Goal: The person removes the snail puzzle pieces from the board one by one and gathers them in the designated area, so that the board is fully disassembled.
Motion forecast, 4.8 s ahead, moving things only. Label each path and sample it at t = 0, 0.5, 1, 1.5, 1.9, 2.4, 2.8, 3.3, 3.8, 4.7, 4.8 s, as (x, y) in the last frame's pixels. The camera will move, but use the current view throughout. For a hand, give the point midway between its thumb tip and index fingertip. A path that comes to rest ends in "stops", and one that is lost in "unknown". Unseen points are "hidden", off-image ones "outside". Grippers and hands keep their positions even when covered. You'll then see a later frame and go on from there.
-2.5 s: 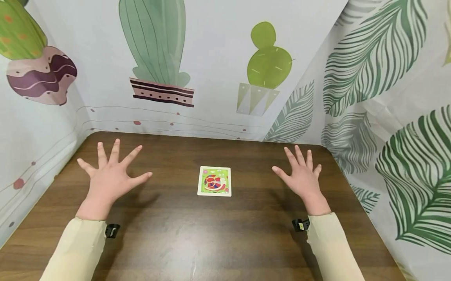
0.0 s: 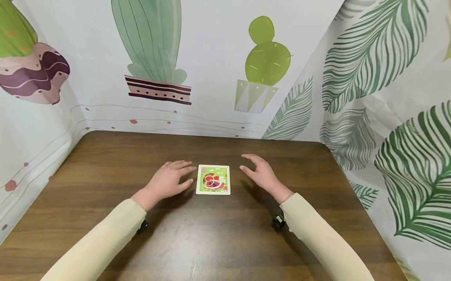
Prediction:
left hand: (193, 175) (207, 182) (213, 184) (217, 186) stops
right hand: (242, 161) (237, 164) (231, 167) (227, 170) stops

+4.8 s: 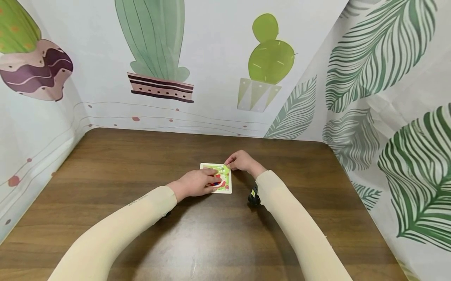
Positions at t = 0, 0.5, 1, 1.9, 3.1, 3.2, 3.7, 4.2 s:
green corner puzzle piece: (225, 169) (225, 169) (227, 167) (247, 165) (264, 166) (266, 166) (273, 168) (278, 170)
right hand: (227, 167) (226, 166) (228, 164) (248, 161) (266, 162) (268, 163) (275, 165) (280, 167)

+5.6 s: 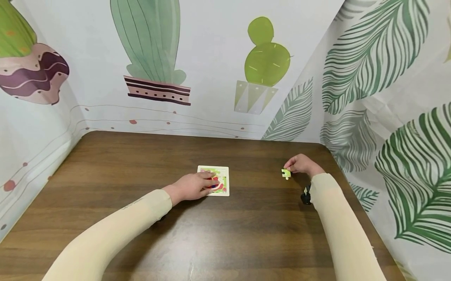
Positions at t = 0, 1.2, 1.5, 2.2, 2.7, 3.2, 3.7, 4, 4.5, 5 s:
right hand: (289, 170) (286, 170) (285, 170) (284, 170) (279, 161) (263, 154) (247, 158) (239, 161) (224, 166) (220, 167)

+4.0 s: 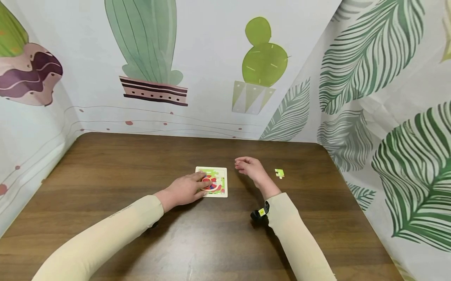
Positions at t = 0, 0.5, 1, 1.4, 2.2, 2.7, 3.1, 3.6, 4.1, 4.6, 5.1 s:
right hand: (237, 162) (222, 167) (218, 168) (217, 169) (216, 170) (216, 171) (215, 171) (215, 171) (215, 170) (216, 169) (222, 166)

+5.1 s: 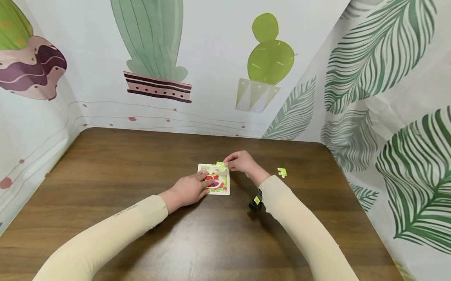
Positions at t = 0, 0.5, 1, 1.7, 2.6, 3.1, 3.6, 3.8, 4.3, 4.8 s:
green and red edge puzzle piece: (221, 166) (230, 166) (240, 166) (251, 165) (259, 168) stops
right hand: (225, 164) (233, 164) (243, 164) (255, 163) (264, 166) stops

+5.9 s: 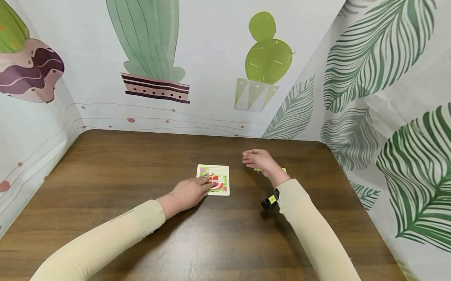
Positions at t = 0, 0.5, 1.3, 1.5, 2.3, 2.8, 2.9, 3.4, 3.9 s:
right hand: (245, 155) (219, 161) (210, 165) stops

